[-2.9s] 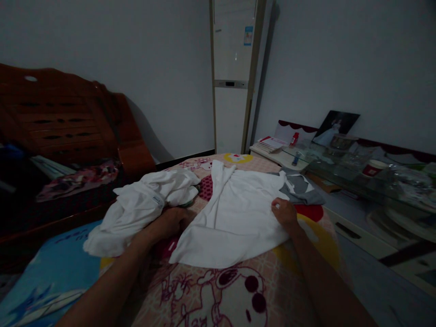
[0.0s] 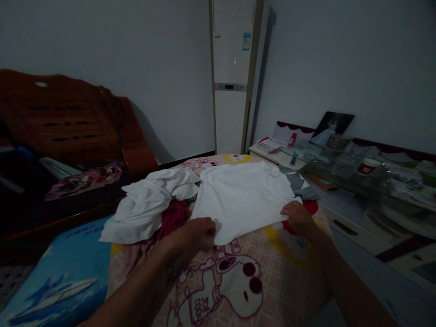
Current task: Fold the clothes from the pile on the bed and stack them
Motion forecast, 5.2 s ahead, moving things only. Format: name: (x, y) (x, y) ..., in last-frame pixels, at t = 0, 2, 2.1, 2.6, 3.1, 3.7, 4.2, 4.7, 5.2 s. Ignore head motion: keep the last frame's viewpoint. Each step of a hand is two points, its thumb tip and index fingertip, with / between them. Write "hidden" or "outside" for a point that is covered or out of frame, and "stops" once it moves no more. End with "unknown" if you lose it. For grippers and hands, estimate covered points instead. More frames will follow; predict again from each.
white T-shirt: (245, 200) (248, 211) (248, 211) (252, 210) (250, 210) (250, 210) (252, 210) (249, 210) (248, 209)
left hand: (208, 247)/(212, 237) (195, 255)/(199, 255) (202, 233)/(203, 236) (203, 186)/(205, 182) (206, 183)/(204, 182) (210, 171)/(210, 169) (211, 169)/(211, 169) (200, 174)/(200, 168) (200, 188)/(200, 182)
right hand: (291, 217)/(279, 214) (316, 222)/(312, 226) (299, 214)/(294, 217) (229, 223)/(225, 209) (228, 224)/(225, 211) (228, 225)/(225, 211) (228, 225)/(226, 211) (229, 225)/(226, 212) (227, 225)/(224, 222)

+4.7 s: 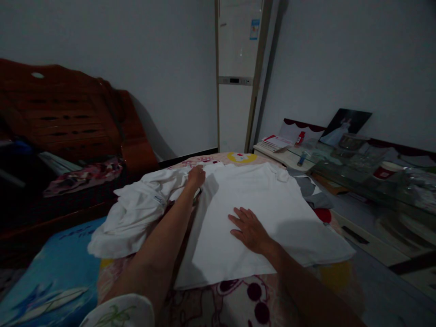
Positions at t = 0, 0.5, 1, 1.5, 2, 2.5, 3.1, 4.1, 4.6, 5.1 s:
white T-shirt: (253, 216) (253, 215) (253, 216) (257, 213) (259, 215) (268, 214) stops
left hand: (201, 174)/(202, 168) (201, 189)/(202, 183) (198, 189)/(203, 187) (199, 188)/(204, 184) (204, 186)/(208, 181) (224, 186)/(230, 183) unknown
right hand: (231, 232)/(228, 217) (230, 234)/(226, 230) (184, 276)/(184, 276) (207, 261)/(196, 263) (208, 263)/(219, 268) (251, 254)/(246, 254) (262, 258)/(257, 258) (251, 245)/(249, 243) (250, 219)/(240, 211) (244, 211)/(241, 201)

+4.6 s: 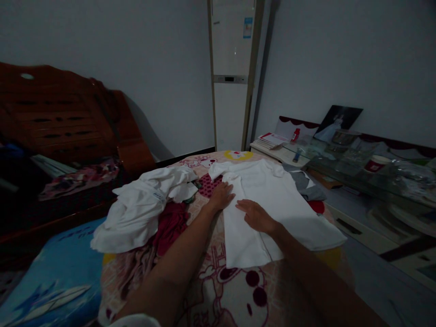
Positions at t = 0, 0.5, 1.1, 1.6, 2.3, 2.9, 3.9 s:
white T-shirt: (267, 209) (267, 208) (265, 210) (265, 209) (261, 209) (257, 208) (256, 212)
left hand: (233, 195)/(232, 186) (233, 196)/(232, 185) (249, 205)/(247, 192) (253, 208)/(250, 194) stops
right hand: (248, 214)/(237, 206) (242, 206)/(239, 197) (310, 202)/(305, 201) (309, 211)/(310, 212) (274, 202)/(273, 207) (271, 169)/(267, 171) (262, 188)/(257, 186)

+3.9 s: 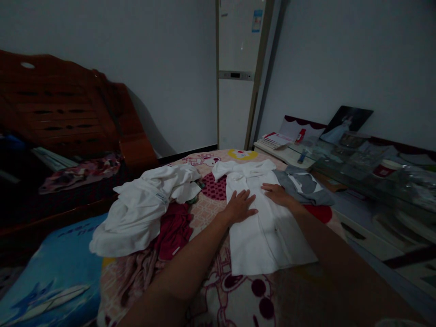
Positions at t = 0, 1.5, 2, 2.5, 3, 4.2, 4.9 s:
white T-shirt: (260, 214) (259, 213) (260, 212) (261, 208) (260, 192) (245, 206) (245, 226)
left hand: (258, 212)/(255, 197) (237, 196)/(240, 190) (252, 202)/(249, 204) (260, 276)/(262, 263) (242, 217)/(248, 215) (212, 237)/(230, 243) unknown
right hand: (268, 190)/(262, 188) (272, 244)/(268, 241) (307, 265)/(288, 247) (300, 257)/(285, 247) (303, 213)/(295, 210) (270, 238)/(263, 241) (274, 192)/(274, 199)

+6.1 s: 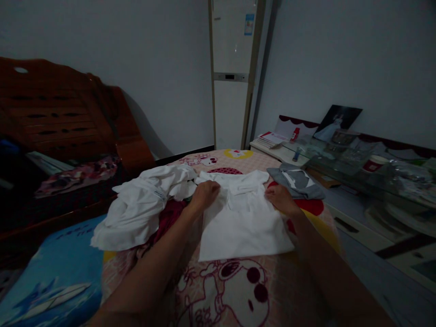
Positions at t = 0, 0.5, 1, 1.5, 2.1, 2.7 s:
left hand: (217, 192)/(219, 190) (227, 209)/(232, 210) (229, 208)/(234, 211) (235, 209)/(234, 213) (229, 215)/(236, 209) (227, 216)/(238, 210)
right hand: (267, 196)/(264, 198) (250, 219)/(251, 216) (250, 218)/(246, 215) (243, 218)/(242, 215) (242, 215)/(241, 210) (262, 213)/(260, 210)

